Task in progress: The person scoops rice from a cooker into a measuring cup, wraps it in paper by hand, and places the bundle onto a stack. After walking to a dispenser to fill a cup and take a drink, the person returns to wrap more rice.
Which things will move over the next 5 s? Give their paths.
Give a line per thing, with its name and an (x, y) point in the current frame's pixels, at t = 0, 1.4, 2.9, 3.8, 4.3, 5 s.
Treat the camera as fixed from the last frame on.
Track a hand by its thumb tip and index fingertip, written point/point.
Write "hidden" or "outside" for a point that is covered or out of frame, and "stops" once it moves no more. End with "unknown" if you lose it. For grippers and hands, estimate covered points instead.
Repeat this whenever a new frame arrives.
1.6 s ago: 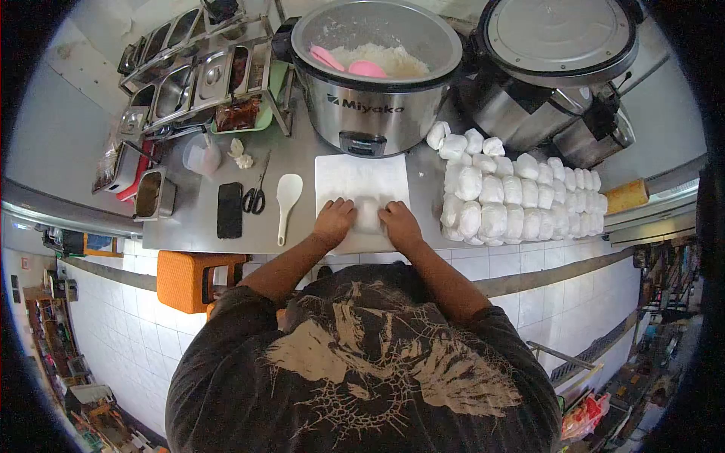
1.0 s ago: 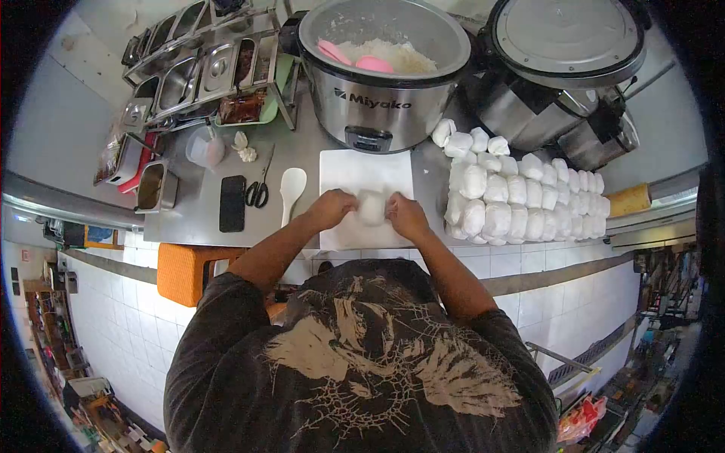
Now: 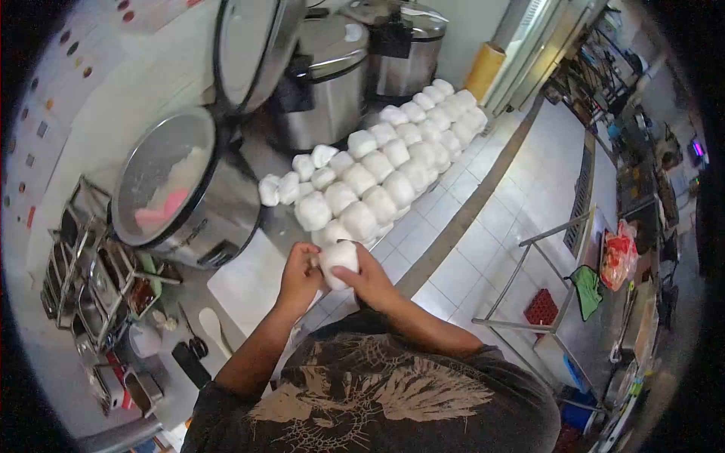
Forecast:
paper-wrapped rice bundle: (338, 263) (432, 140) hidden hidden hidden hidden
white rice paddle: (213, 330) (214, 328) (167, 250) (145, 199) (166, 172) (163, 172)
pink measuring scoop: (172, 204) (172, 204) (175, 184) (169, 168) (174, 178) (171, 169)
left hand: (320, 271)/(316, 251) (244, 332)/(237, 330) (165, 271)/(161, 260) (131, 246)/(129, 222) (148, 209)/(150, 193) (148, 203)/(147, 185)
right hand: (336, 268)/(338, 245) (445, 143)/(448, 135) (180, 173)/(180, 167) (164, 182)/(171, 189) (180, 183)/(185, 194) (194, 178)/(191, 187)

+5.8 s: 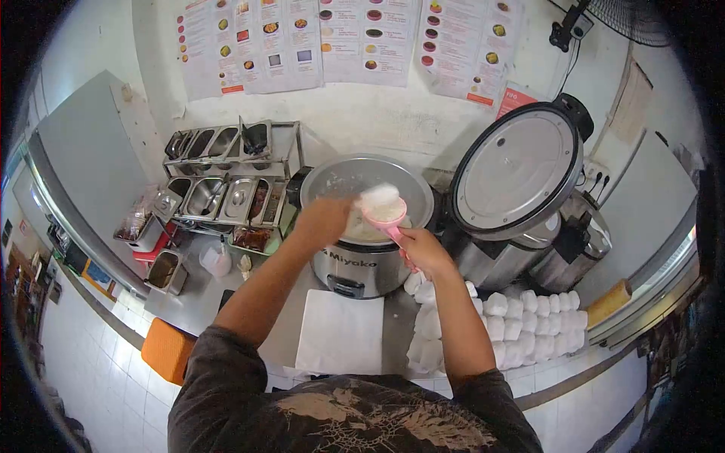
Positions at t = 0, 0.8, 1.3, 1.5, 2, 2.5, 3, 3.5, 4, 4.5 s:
white wrapping paper with rice portion: (340, 333) (340, 333) (340, 333) (340, 333) (340, 333) (340, 333) (340, 333) (340, 333) (341, 332) (341, 348)
white rice paddle: (376, 197) (287, 318) stops
pink measuring scoop: (386, 215) (362, 314) (341, 339) (345, 335) (363, 315) (354, 285) (352, 331) (385, 205) (364, 223) (364, 223)
left hand: (348, 213)/(356, 200) (288, 334)/(279, 324) (307, 365)/(310, 349) (309, 365)/(312, 351) (313, 346)/(315, 345) (305, 355)/(304, 354) (312, 363)/(313, 351) (312, 351)/(311, 349) (311, 344)/(310, 339) (309, 351)/(310, 351)
right hand: (397, 236)/(391, 243) (384, 340)/(378, 325) (364, 355)/(348, 341) (364, 357)/(350, 341) (349, 353)/(352, 333) (348, 321)/(346, 300) (362, 353)/(355, 336) (396, 243)/(399, 219) (359, 355)/(363, 346) (372, 362)/(373, 357)

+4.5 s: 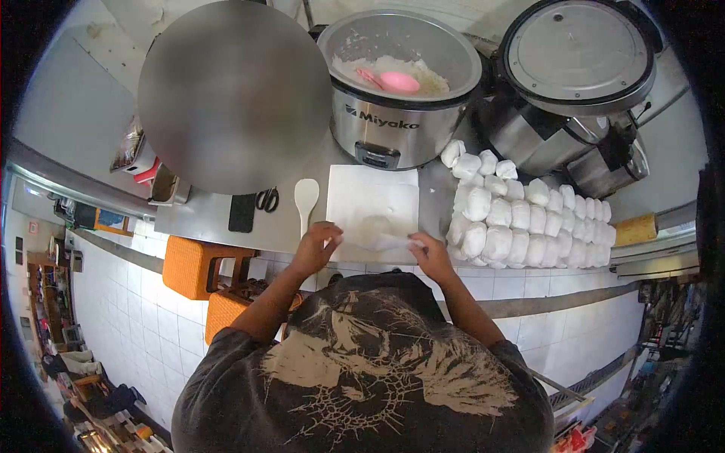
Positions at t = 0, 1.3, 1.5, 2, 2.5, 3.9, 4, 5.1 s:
white wrapping paper with rice portion: (374, 230) (365, 217) (373, 229) (377, 230) (377, 226) (379, 232) (381, 232) (493, 294)
left hand: (339, 237)/(340, 237) (345, 221)/(345, 220) (357, 245)/(366, 229) (362, 259)/(359, 229) (361, 226)/(360, 219) (361, 231)/(363, 222) (365, 230)/(368, 222) (490, 288)/(501, 259)
right hand: (410, 246)/(412, 241) (387, 218)/(374, 207) (383, 246)/(373, 231) (379, 257)/(398, 227) (395, 224)/(400, 220) (394, 242)/(395, 236) (395, 239)/(398, 233) (512, 306)/(501, 286)

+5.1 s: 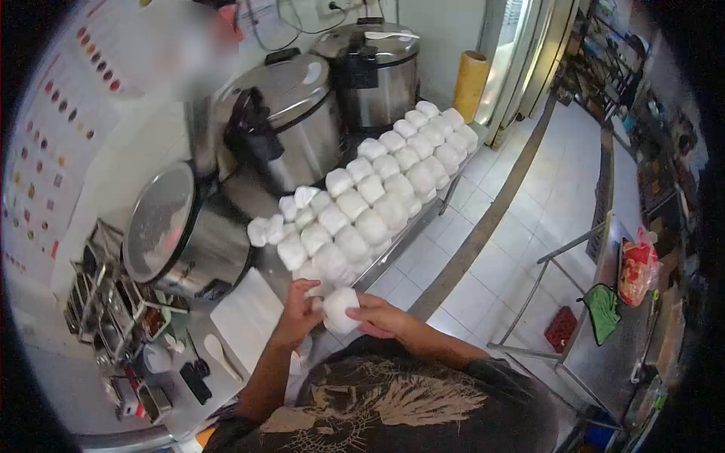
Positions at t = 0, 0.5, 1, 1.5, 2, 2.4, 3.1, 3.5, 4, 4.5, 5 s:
white wrapping paper with rice portion: (341, 310) (446, 155) (435, 161) hidden hidden hidden hidden hidden hidden hidden hidden
left hand: (328, 312)/(316, 283) (330, 360)/(321, 359) (377, 425)/(379, 427) outside outside outside outside outside outside unknown
right hand: (347, 312)/(331, 303) (447, 152)/(453, 146) (462, 159)/(463, 158) (408, 424)/(400, 419) (367, 442)/(366, 433) outside outside outside unknown

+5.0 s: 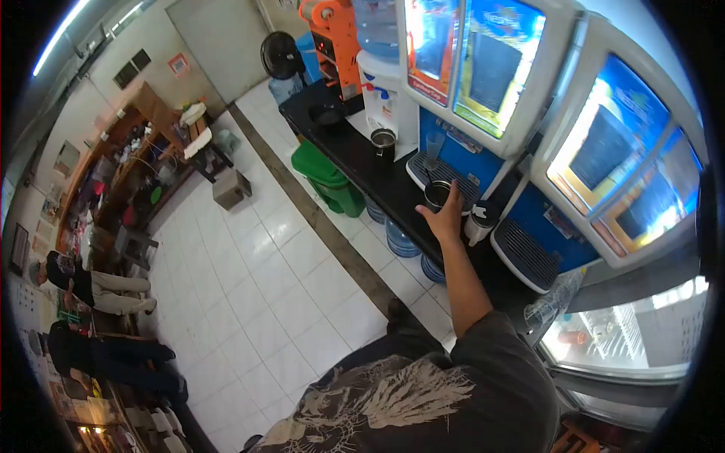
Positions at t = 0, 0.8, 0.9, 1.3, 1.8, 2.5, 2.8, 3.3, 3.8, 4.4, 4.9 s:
dark metal tumbler with straw: (437, 196) (298, 218) (280, 225) (286, 263) (313, 278) (304, 270) (331, 237) (341, 215) (342, 215) (333, 216) (336, 217)
left hand: (311, 393)/(313, 395) (251, 231)/(260, 229) (247, 249)/(256, 258) (307, 314)/(287, 300) (312, 337)/(294, 301) (314, 287)/(287, 296) (345, 243)/(324, 250) (356, 213)/(340, 219) (366, 213)/(343, 212) (366, 218)/(339, 214) (356, 206)/(334, 210)
right hand: (422, 207)/(454, 182) (280, 262)/(270, 175) (275, 260)/(258, 178) (263, 269)/(226, 195) (307, 303)/(259, 212) (398, 242)/(394, 209) (401, 237)/(394, 207) (400, 235)/(394, 205) unknown

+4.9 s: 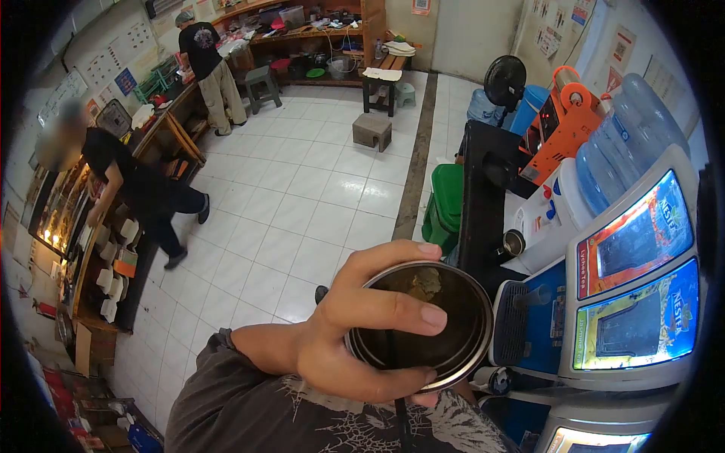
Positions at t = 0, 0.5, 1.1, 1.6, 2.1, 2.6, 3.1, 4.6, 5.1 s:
left hand: (441, 380)/(424, 377) (441, 384)/(424, 381) (439, 390)/(420, 386) (446, 400)/(424, 391) (436, 391)/(401, 390) (427, 385)/(412, 386) (437, 363)/(402, 364) (456, 360)/(402, 363) (449, 367)/(393, 372)

